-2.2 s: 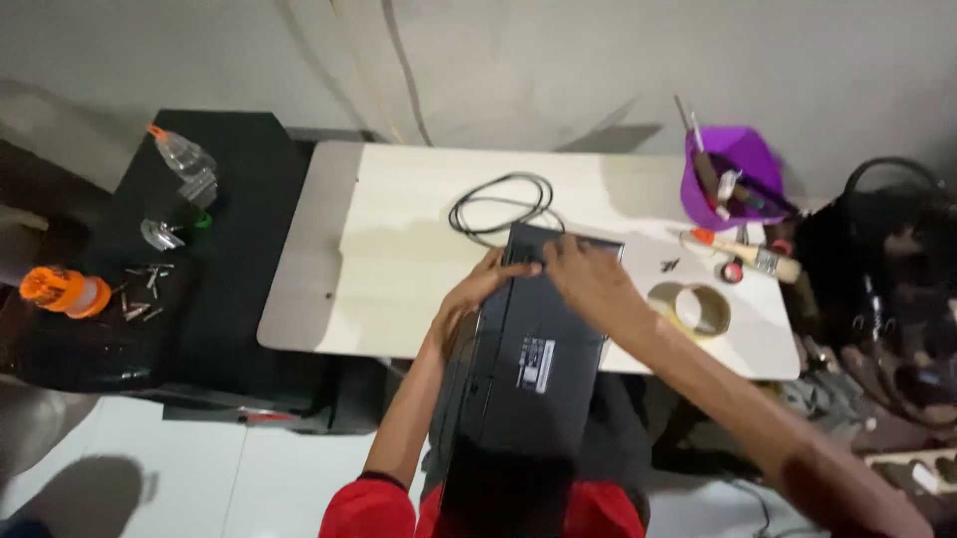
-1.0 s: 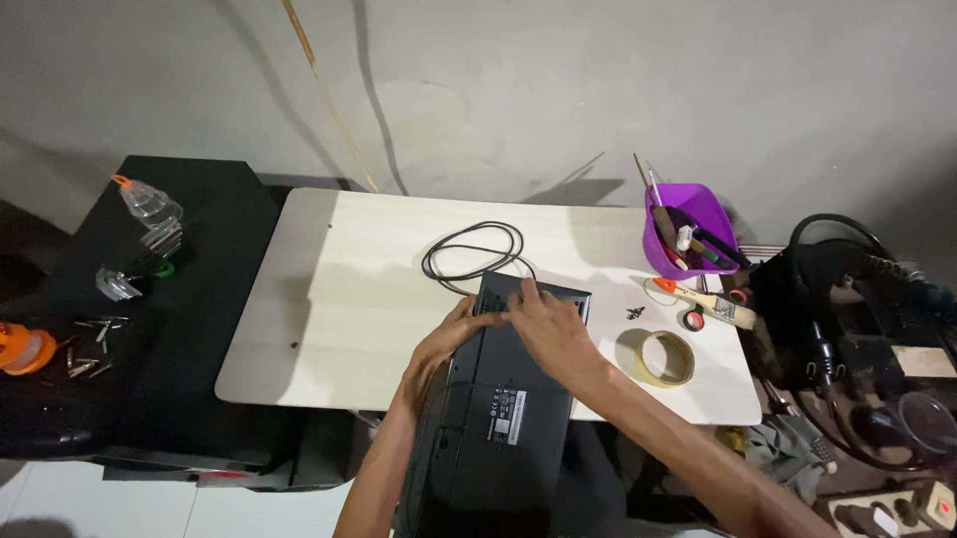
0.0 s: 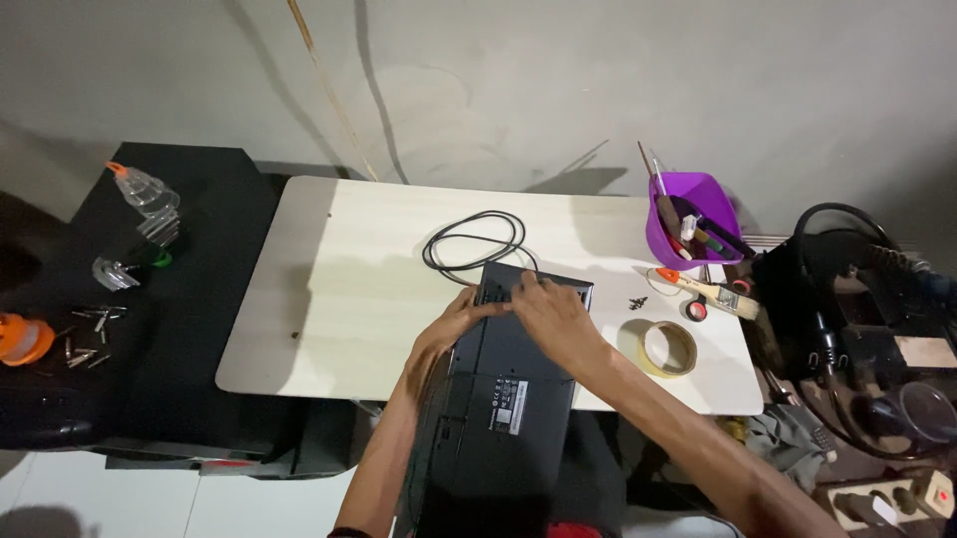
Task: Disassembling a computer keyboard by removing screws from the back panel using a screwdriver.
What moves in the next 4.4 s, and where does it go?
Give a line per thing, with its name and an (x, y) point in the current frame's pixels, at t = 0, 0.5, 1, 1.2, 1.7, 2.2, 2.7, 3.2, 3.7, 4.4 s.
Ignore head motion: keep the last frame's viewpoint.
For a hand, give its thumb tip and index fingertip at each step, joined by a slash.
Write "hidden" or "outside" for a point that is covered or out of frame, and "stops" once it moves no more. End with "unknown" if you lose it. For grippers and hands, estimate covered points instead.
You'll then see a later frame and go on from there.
small red-handled screwdriver: hidden hidden hidden hidden hidden hidden (658, 303) (661, 303) (669, 300) (606, 347)
left hand: (506, 308)/(497, 296) (511, 306)/(495, 294) (516, 308)/(513, 297) (507, 308)/(507, 295) (496, 314)/(497, 300) (522, 307)/(514, 297) (529, 328)/(499, 313) (514, 348)/(478, 325) (443, 299)/(480, 301) (462, 372)/(444, 335)
right hand: (532, 304)/(528, 303) (534, 302)/(531, 311) (533, 314)/(531, 314) (527, 313)/(527, 311) (504, 311)/(518, 315) (534, 318)/(537, 318) (652, 304)/(648, 295) (657, 307)/(654, 302) (659, 299)/(657, 289) (578, 342)/(578, 335)

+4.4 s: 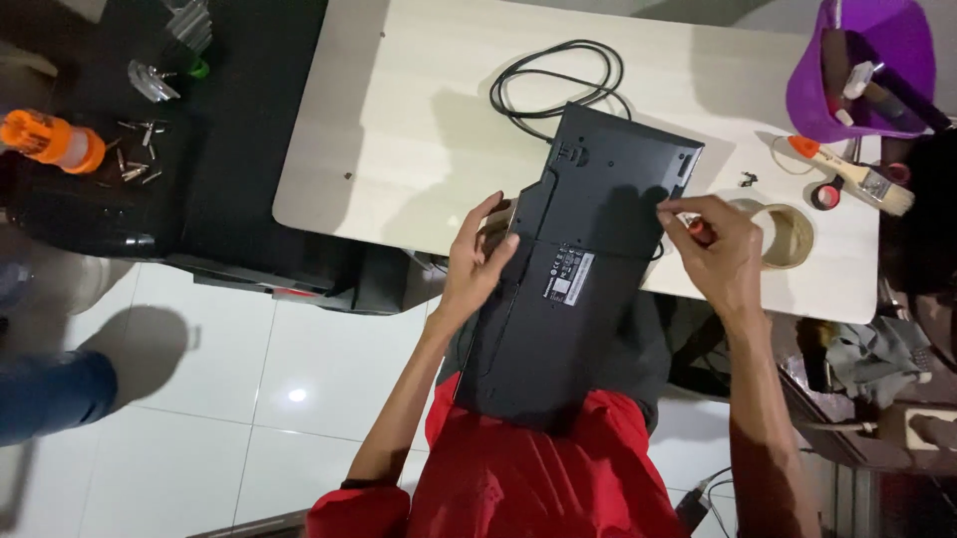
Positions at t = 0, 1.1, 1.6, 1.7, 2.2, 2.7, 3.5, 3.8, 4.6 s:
black keyboard cable: (556, 84) (559, 95) (566, 86) (568, 91) (628, 95) (566, 56) (547, 76) stops
small red-handled screwdriver: (694, 226) (690, 275) (758, 210) (755, 217) (667, 238) (653, 250) (638, 253) (609, 252) (612, 246)
left hand: (518, 235)/(501, 191) (509, 253)/(520, 248) (650, 226)/(690, 221) (632, 202)/(676, 186) (672, 180)/(724, 154) (465, 94)/(470, 50) (532, 206)/(513, 166) (549, 208)/(538, 166) (588, 229)/(572, 189)
right hand: (660, 217)/(661, 208) (674, 265)/(668, 261) (746, 194)/(740, 198) (735, 199)/(728, 199) (652, 230)/(646, 227) (630, 239)/(622, 242) (610, 237)/(607, 229) (587, 236)/(583, 231) (594, 237)/(590, 230)

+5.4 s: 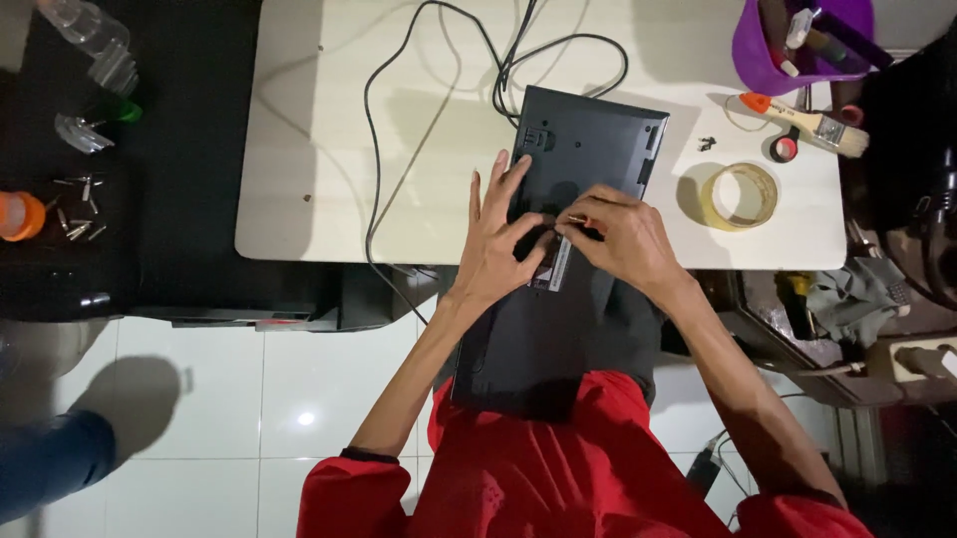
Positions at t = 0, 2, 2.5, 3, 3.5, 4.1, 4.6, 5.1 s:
black computer keyboard: (550, 254) (561, 287) (568, 286) (569, 286) (565, 284) (548, 292) (541, 310) (559, 328)
small red-handled screwdriver: (586, 224) hidden (617, 262) (594, 253) (580, 240) (574, 243) hidden hidden
left hand: (551, 225)/(548, 220) (557, 234)/(558, 234) (562, 235)/(566, 234) (562, 240)/(568, 224) (562, 243)/(565, 239) (558, 241)/(564, 242) (553, 245)/(555, 240) (564, 256)/(558, 246)

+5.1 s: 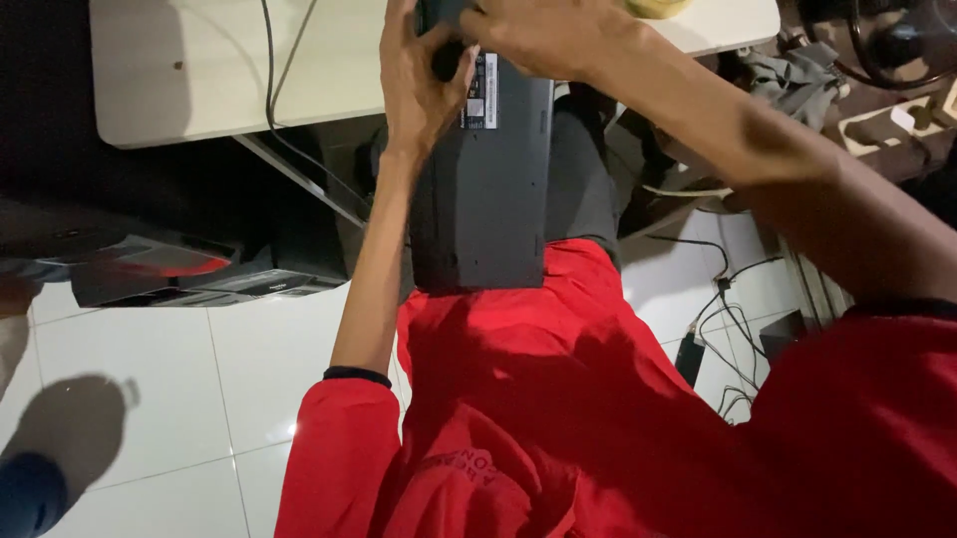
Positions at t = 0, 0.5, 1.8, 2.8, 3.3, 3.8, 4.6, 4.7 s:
black computer keyboard: (478, 97) (480, 99) (478, 95) (485, 115) stops
left hand: (474, 40)/(467, 38) (484, 44)/(474, 34) (476, 41)/(468, 32) (482, 58)/(471, 49) (477, 62)/(472, 61) stops

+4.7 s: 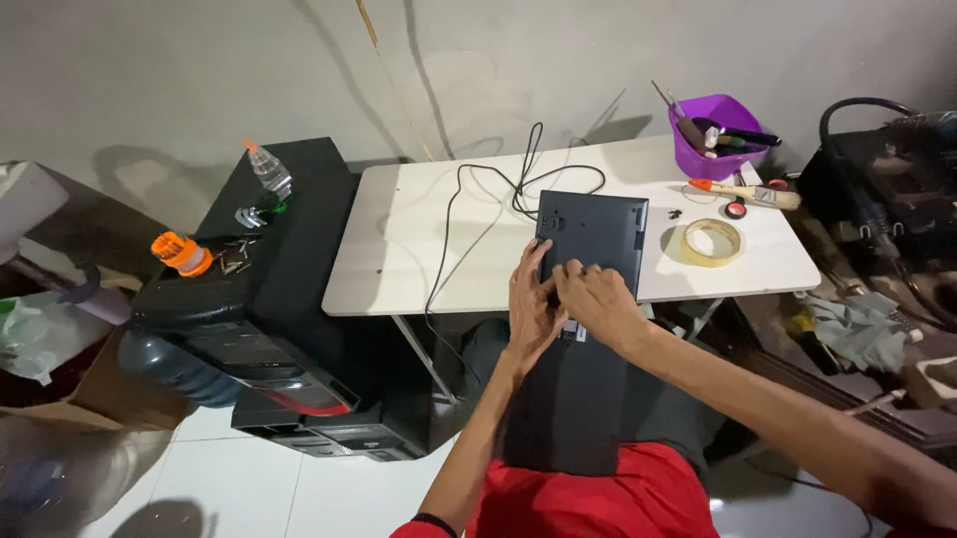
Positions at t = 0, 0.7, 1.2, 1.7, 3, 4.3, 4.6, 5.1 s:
black computer keyboard: (574, 323) (572, 323) (574, 322) (573, 326) (565, 322) (554, 262) (555, 266) (555, 273)
small red-handled screwdriver: hidden hidden hidden hidden (682, 205) (688, 208) (691, 202) (635, 214)
left hand: (570, 285)/(568, 283) (574, 290)/(567, 286) (570, 293)/(530, 240) (566, 285)/(551, 262) (560, 270)/(541, 260) (535, 173)/(519, 200) (547, 179)/(531, 206) (544, 188)/(527, 199)
right hand: (578, 285)/(577, 295) (578, 294)/(578, 299) (584, 290)/(580, 295) (578, 297)/(580, 300) (679, 213)/(679, 201) (682, 215)/(686, 209) (679, 207)/(680, 198) (622, 218)/(621, 214)

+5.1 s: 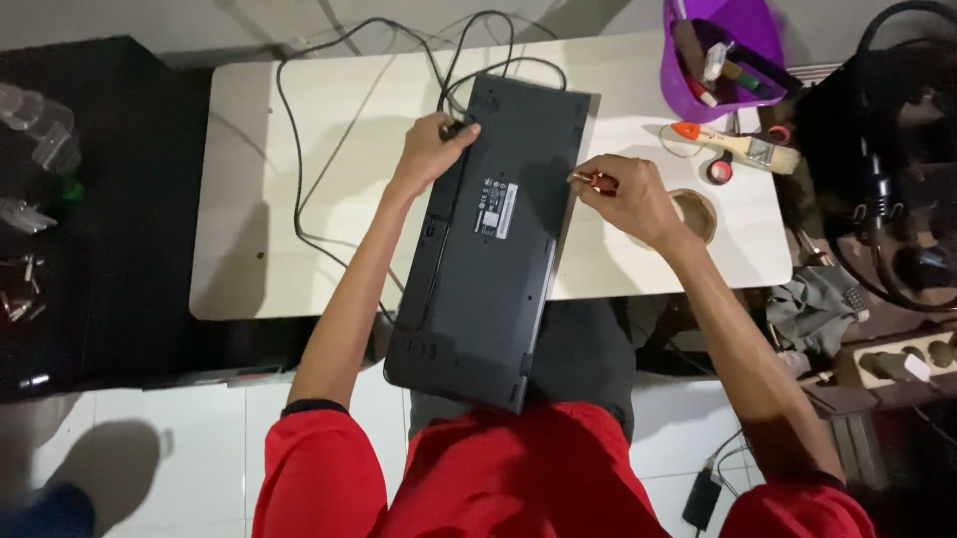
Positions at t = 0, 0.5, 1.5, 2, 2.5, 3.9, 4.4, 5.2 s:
small red-handled screwdriver: (597, 181) (577, 226) (580, 187) (580, 189) (589, 163) (573, 178) (567, 174) (553, 176)
left hand: (479, 122)/(457, 126) (435, 229)/(439, 215) (538, 196)/(545, 183) (539, 194)/(543, 181) (554, 195)/(552, 183) (553, 187)/(546, 186) (555, 185)/(549, 188) (556, 192)/(550, 179)
right hand: (579, 184)/(578, 177) (544, 227)/(543, 220) (564, 187)/(563, 179) (566, 193)/(559, 183) (596, 184)/(574, 160) (575, 184)/(568, 182) (571, 182)/(573, 185) (568, 172)/(571, 176)

